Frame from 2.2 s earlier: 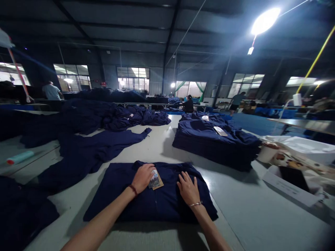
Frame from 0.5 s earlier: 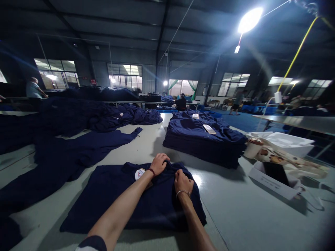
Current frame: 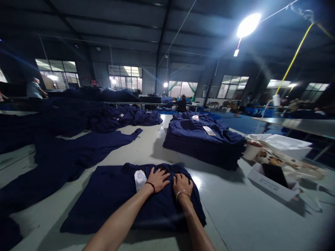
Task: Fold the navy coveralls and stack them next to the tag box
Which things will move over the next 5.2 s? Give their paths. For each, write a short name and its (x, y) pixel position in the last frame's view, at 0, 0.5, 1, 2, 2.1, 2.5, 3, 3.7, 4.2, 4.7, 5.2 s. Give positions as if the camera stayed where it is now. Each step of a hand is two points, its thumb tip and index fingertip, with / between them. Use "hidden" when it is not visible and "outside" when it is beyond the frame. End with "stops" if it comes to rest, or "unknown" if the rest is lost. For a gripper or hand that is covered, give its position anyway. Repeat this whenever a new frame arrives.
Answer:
folded navy coverall with hang tag: (136, 198) (136, 201) (139, 199) (144, 197) (146, 198) (143, 197) (142, 196) (184, 197) (212, 198) (217, 195) (219, 193)
left hand: (170, 182)/(171, 175) (177, 175)/(183, 173) (177, 175)/(182, 170) (122, 183)/(126, 177) (118, 184)/(122, 177) (116, 184)/(120, 177) (117, 189)/(120, 179) (158, 184)/(158, 176) (184, 179)/(183, 172) (189, 173)/(189, 168) (190, 171)/(191, 167)
right hand: (177, 176)/(176, 175) (177, 180)/(177, 174) (177, 179)/(179, 173) (150, 179)/(149, 173) (148, 180)/(148, 173) (151, 183)/(151, 175) unknown

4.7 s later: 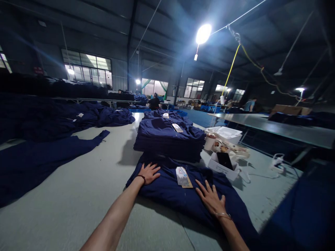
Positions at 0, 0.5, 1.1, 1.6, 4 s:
folded navy coverall with hang tag: (186, 192) (189, 191) (191, 192) (192, 183) (175, 170)
loose navy coverall: (31, 164) (31, 164) (31, 164) (31, 164) outside
left hand: (160, 174)/(161, 168) (162, 171)/(162, 166) (164, 178)/(164, 172) (157, 177)/(158, 169) (63, 197)/(68, 183)
right hand: (197, 189)/(197, 180) (197, 187)/(198, 179) (175, 177)/(175, 169) (175, 180)/(176, 170) (122, 169)/(125, 160)

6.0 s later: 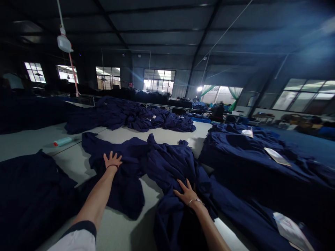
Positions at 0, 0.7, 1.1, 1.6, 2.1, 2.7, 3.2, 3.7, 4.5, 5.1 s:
loose navy coverall: (175, 188) (175, 183) (173, 174) (170, 170) (169, 186) (163, 198) (162, 200) (158, 200) (157, 192) (159, 195)
navy coverall with outstretched sleeve: (118, 167) (114, 158) (123, 145) stops
left hand: (123, 160)/(124, 156) (144, 160)/(141, 153) (147, 150)/(144, 145) (141, 141)/(138, 140) (157, 169)/(154, 157) (151, 185)/(152, 174) (150, 181)/(151, 173) (134, 171)/(133, 172) (144, 151)/(146, 149) (151, 177)/(152, 168)
right hand: (175, 192)/(178, 182) (157, 178)/(161, 172) (157, 166)/(161, 162) (154, 167)/(159, 162) (145, 189)/(150, 186) (174, 204)/(181, 193) (173, 204)/(181, 194) (187, 202)/(188, 196) (189, 165)/(188, 164) (172, 182)/(175, 174)

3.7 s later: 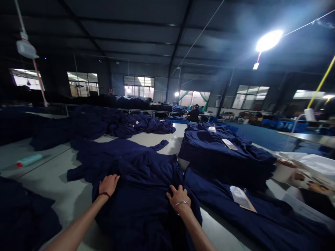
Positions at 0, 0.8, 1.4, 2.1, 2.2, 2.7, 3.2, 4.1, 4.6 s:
loose navy coverall: (144, 199) (143, 191) (145, 195) (137, 205) (137, 202) (140, 197) (141, 198) (142, 204) (141, 197)
left hand: (118, 177)/(118, 178) (127, 156)/(130, 154) (136, 180)/(136, 171) (133, 170)/(134, 169) (134, 163)/(136, 163) (128, 158)/(131, 155) (139, 170)/(139, 167) (139, 183)/(138, 174) (145, 168)/(146, 162)
right hand: (169, 194)/(170, 188) (169, 162)/(169, 161) (156, 180)/(159, 173) (161, 168)/(159, 168) (163, 165)/(160, 164) (169, 163)/(168, 160) (158, 173)/(159, 168) (157, 184)/(158, 176) (156, 167)/(155, 162)

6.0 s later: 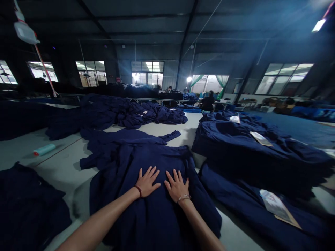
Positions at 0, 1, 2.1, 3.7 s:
loose navy coverall: (152, 195) (150, 207) (141, 204) (143, 201)
left hand: (160, 183)/(160, 170) (177, 205)/(179, 192) (179, 194)/(177, 186) (199, 222)/(200, 220)
right hand: (165, 180)/(166, 171) (180, 205)/(180, 191) (200, 201)/(197, 190) (187, 206)/(173, 195)

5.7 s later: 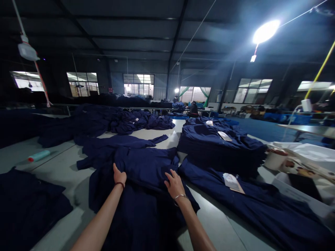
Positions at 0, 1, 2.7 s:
right hand: (167, 183)/(165, 175) (162, 179)/(166, 171) (129, 190)/(129, 181)

